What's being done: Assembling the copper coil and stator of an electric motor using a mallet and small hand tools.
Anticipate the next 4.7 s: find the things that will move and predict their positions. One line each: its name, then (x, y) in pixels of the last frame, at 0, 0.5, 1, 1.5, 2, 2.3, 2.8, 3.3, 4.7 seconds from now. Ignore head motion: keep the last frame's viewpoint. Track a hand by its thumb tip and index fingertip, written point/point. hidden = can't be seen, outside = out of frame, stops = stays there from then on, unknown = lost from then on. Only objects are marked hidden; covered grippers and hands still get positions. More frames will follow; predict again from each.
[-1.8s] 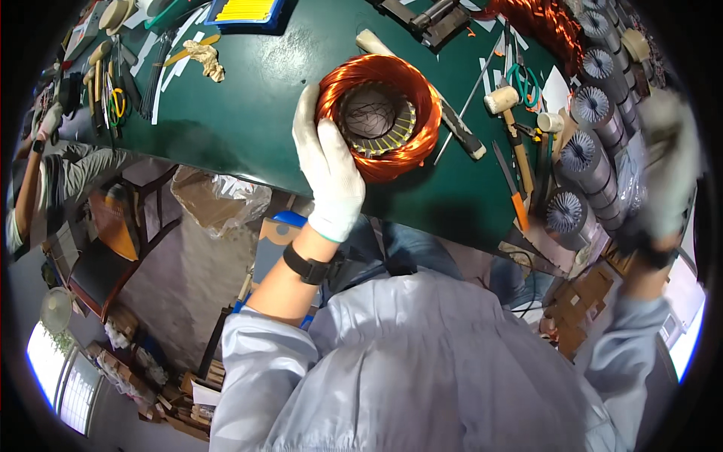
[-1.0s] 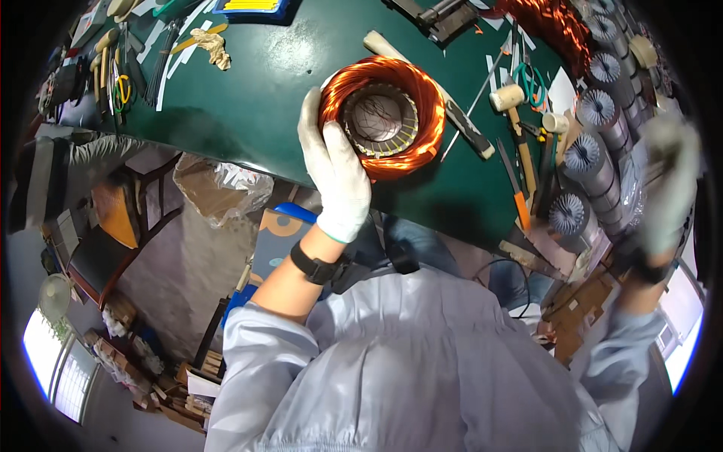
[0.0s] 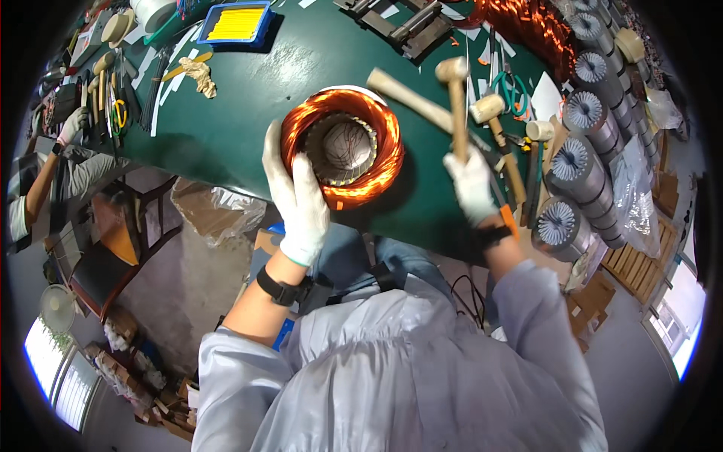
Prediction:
stator with copper windings: (341, 148) (338, 146) (334, 155) (337, 147) (336, 140) (339, 131) (351, 123) (340, 130) (343, 148)
wooden mallet: (458, 108) (451, 138) (406, 170) (637, 83) (633, 133) (549, 101) (511, 150) (524, 141) (524, 141)
wooden shaping stick with black tape: (429, 111) (429, 111) (429, 111) (429, 111) (429, 111) (429, 111) (429, 111) (441, 98) (418, 122)
white round base disc: (343, 140) (341, 141) (339, 143) (331, 138) (329, 133) (344, 128) (365, 131) (359, 139) (364, 131)
left hand: (297, 152)/(271, 125) (278, 165)/(278, 130) (266, 151)/(268, 123) (279, 153)/(266, 130) (290, 142)/(272, 112) (300, 138)/(280, 104) (382, 161)/(369, 120) (360, 178)/(354, 154) (376, 199)/(370, 157)
right hand: (451, 166)/(457, 154) (579, 186)/(556, 163) (488, 230)/(482, 217) (552, 209)/(542, 179) (581, 139)/(553, 138) (513, 178)/(509, 184) (518, 208)/(529, 199) (446, 116)/(446, 97) (441, 178)/(440, 128)

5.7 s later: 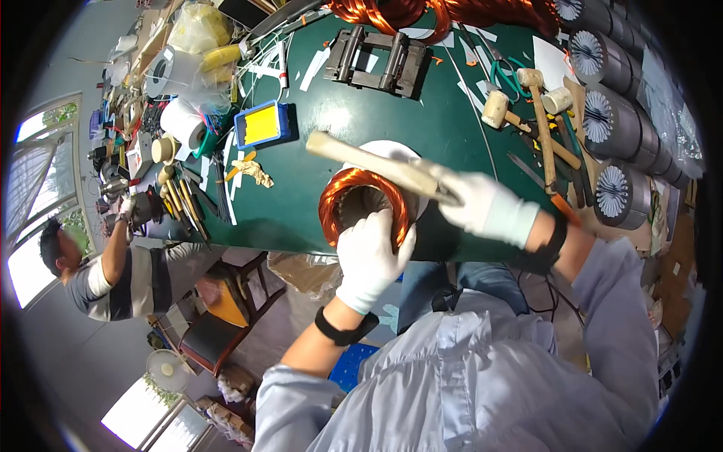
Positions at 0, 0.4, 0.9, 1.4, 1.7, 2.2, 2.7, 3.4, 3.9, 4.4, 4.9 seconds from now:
wooden shaping stick with black tape: (384, 169) (421, 132) (445, 110) (398, 130) (380, 153) (497, 78) (387, 152) (386, 155) (499, 81) (400, 169) (458, 75)
left hand: (415, 228)/(396, 207) (403, 227)/(382, 208) (405, 224)/(386, 204) (404, 223)/(383, 203) (402, 220)/(383, 201) (406, 220)/(385, 197) (415, 227)/(399, 203) (422, 224)/(402, 199) (420, 227)/(402, 200) (415, 238)/(397, 209) (400, 246)/(389, 221)
right hand: (452, 199)/(431, 162) (463, 186)/(458, 141) (463, 166)/(472, 120) (452, 178)/(443, 138) (448, 177)/(429, 137) (474, 125)/(473, 90) (462, 174)/(441, 138) (467, 173)/(450, 146) (482, 115)/(484, 76) (455, 203)/(437, 153) (463, 130)/(458, 84)

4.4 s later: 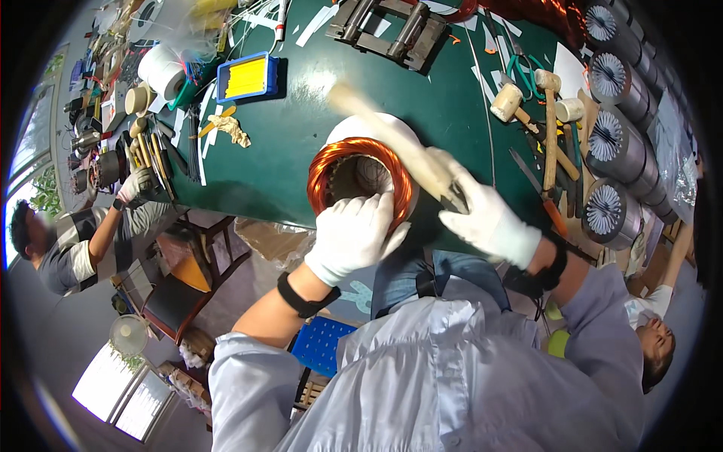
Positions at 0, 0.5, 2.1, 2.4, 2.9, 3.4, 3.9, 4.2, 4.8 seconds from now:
stator with copper windings: (361, 182) (357, 180) (362, 166) (366, 169) (367, 175) (366, 177) (357, 180) (352, 177) (352, 173)
wooden shaping stick with black tape: (401, 146) (490, 59) (547, 99) (430, 133) (450, 101) (412, 139) (465, 72) (440, 66) (345, 235)
left hand: (404, 223)/(389, 189) (386, 230)/(379, 201) (409, 196)/(390, 175) (396, 213)/(389, 183) (408, 209)/(388, 175) (407, 222)/(393, 190) (393, 236)/(382, 204) (397, 227)/(385, 197) (401, 288)/(405, 272)
right hand: (452, 192)/(442, 135) (478, 117)/(481, 68) (580, 73)/(553, 59) (476, 147)/(481, 94) (464, 155)/(451, 96) (443, 169)/(422, 120) (454, 106)/(457, 41) (444, 120)/(443, 57) (398, 245)/(355, 229)

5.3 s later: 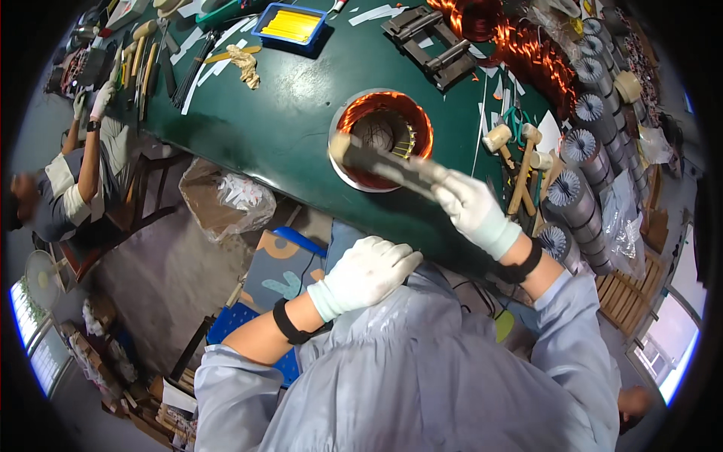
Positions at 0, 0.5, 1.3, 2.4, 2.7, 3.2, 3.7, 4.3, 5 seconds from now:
stator with copper windings: (383, 139) (383, 139) (384, 140) (373, 150) (366, 146) (361, 149) (357, 155) (368, 154) (372, 151)
wooden shaping stick with black tape: (398, 171) (440, 89) (415, 109) (429, 140) (413, 141) (473, 152) (401, 153) (393, 79) (430, 158)
left hand: (395, 273)/(410, 257) (411, 252)/(428, 232) (416, 188)/(409, 160) (375, 198)/(389, 171) (390, 189)/(402, 151) (387, 193)/(394, 161) (360, 208)/(375, 178) (366, 207)/(381, 178) (394, 206)/(404, 173)
right hand: (433, 197)/(418, 163) (465, 164)/(470, 93) (458, 111)/(431, 74) (472, 160)/(469, 118) (460, 168)/(460, 130) (451, 171)/(465, 127) (443, 185)/(462, 138) (480, 117)/(440, 79) (441, 212)/(461, 161)

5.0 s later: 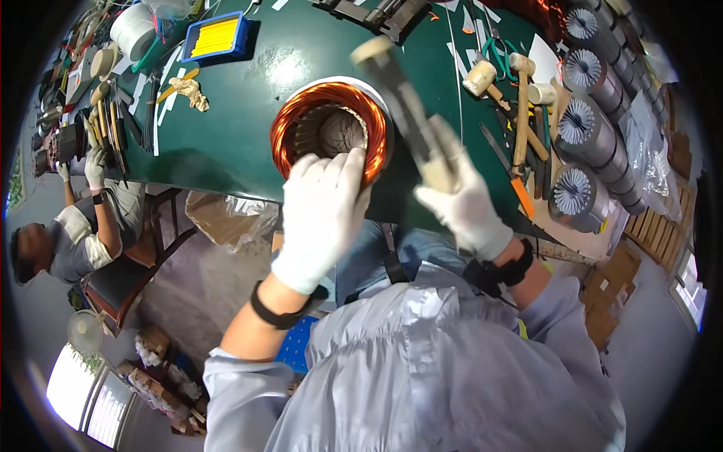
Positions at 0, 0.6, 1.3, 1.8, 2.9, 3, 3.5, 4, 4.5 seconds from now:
stator with copper windings: (331, 134) (326, 132) (352, 131) (352, 131) (339, 150) (338, 149) (335, 152) (335, 135) (335, 135)
wooden shaping stick with black tape: (412, 119) (383, 102) (417, 86) (417, 86) (411, 20) outside (369, 94) (446, 76) hidden
blue chair with patterned cushion: (305, 322) (305, 322) (305, 322) (305, 322) (305, 322) (305, 322) (305, 322) (305, 322) (260, 264)
left hand: (363, 192)/(360, 154) (358, 181)/(356, 147) (362, 296)/(358, 285) (355, 295)/(354, 295) (368, 190)/(360, 160) (364, 192)/(359, 162) (346, 210)/(351, 179) (267, 411)/(264, 407) (298, 244)/(293, 227)
right hand: (422, 185)/(434, 118) (433, 162)/(409, 103) (447, 260)/(443, 250) (460, 272)/(458, 265) (449, 54)/(439, 25) (455, 43)/(450, 22) (432, 115)/(398, 88) (471, 127)/(471, 93) (458, 177)/(456, 147)

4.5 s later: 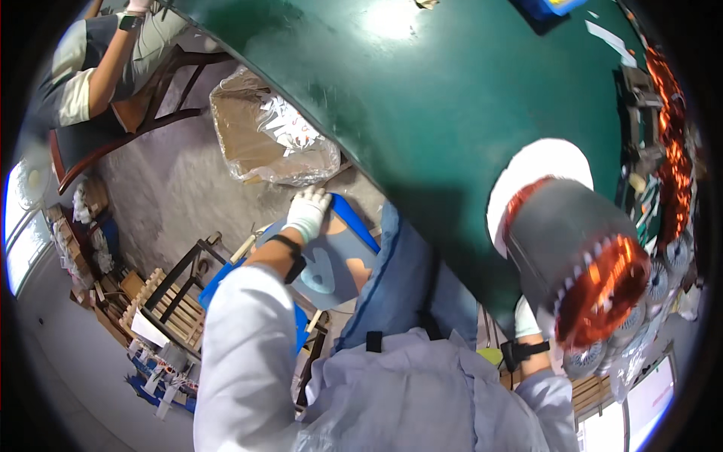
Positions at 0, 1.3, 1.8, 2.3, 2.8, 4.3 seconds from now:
stator with copper windings: (574, 258) (574, 258) (583, 231) (578, 253) stops
blue chair with patterned cushion: (311, 266) hidden (405, 263) (405, 263) (405, 263) (283, 251)
left hand: (322, 217)/(329, 195) (385, 196)/(400, 190) (528, 157)/(541, 136) (357, 169)/(365, 155) (381, 123)/(384, 116) (277, 239)/(277, 237)
right hand: (547, 299)/(569, 282) (530, 294)/(554, 290) (599, 255)/(593, 220) (551, 252)/(562, 239) (551, 253)/(558, 239) (558, 274)/(566, 264)

